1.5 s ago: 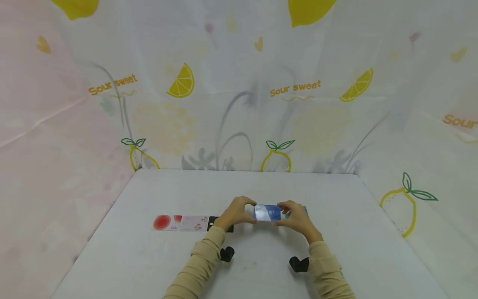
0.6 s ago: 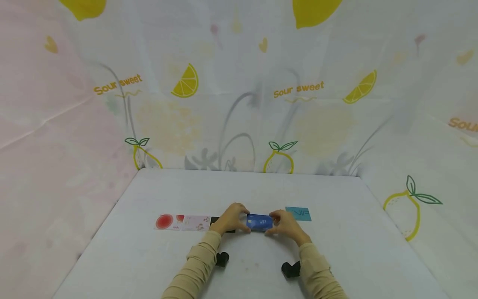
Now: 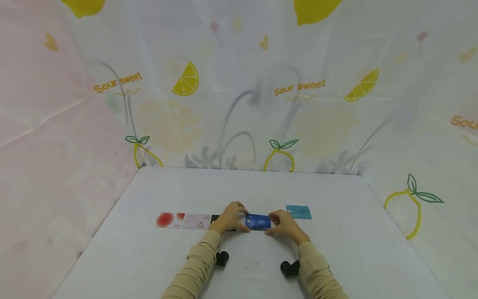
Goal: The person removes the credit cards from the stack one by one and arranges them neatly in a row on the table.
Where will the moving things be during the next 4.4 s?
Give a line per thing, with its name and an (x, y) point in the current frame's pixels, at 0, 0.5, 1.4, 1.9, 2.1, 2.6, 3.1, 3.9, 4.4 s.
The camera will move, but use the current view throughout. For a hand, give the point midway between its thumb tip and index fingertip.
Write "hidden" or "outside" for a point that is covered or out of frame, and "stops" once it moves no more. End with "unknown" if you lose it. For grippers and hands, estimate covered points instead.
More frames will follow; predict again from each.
dark blue VIP card: (258, 222) (256, 221) (254, 222) (254, 222) (253, 222) (252, 223) (251, 223) stops
left hand: (245, 223) (243, 223) (237, 223) (236, 222) stops
right hand: (263, 225) (261, 225) (260, 224) (259, 223) (258, 225) (257, 224) (255, 224) (250, 223) (250, 225)

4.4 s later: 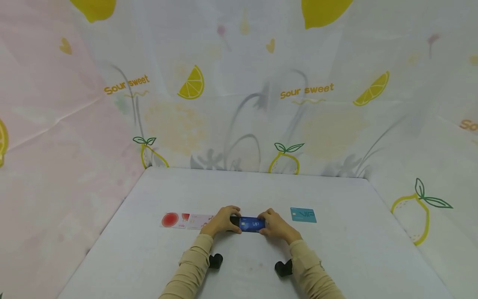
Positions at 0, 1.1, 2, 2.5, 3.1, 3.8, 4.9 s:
left hand: (237, 225) (238, 225) (238, 225) (237, 225) (242, 215) (256, 206) (273, 204)
right hand: (255, 227) (259, 227) (259, 226) (259, 226) (261, 216) (271, 207) (287, 202)

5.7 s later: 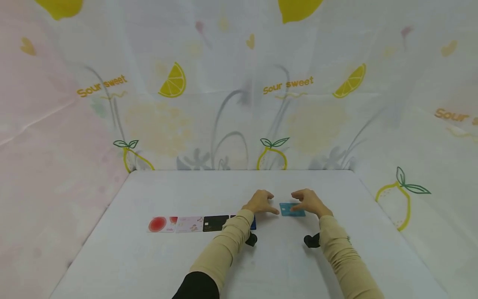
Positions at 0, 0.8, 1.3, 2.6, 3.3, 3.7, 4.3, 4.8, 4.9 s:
turquoise VIP card: (292, 209) (291, 208) (291, 210) (288, 211) (282, 212) (279, 213) (275, 218) (272, 219) (271, 220)
left hand: (272, 206) (278, 211) (278, 213) (279, 213) (269, 214) (266, 216) (261, 220) (258, 222) (258, 222)
right hand: (287, 203) (293, 211) (293, 213) (291, 214) (285, 215) (283, 216) (277, 219) (274, 222) (274, 222)

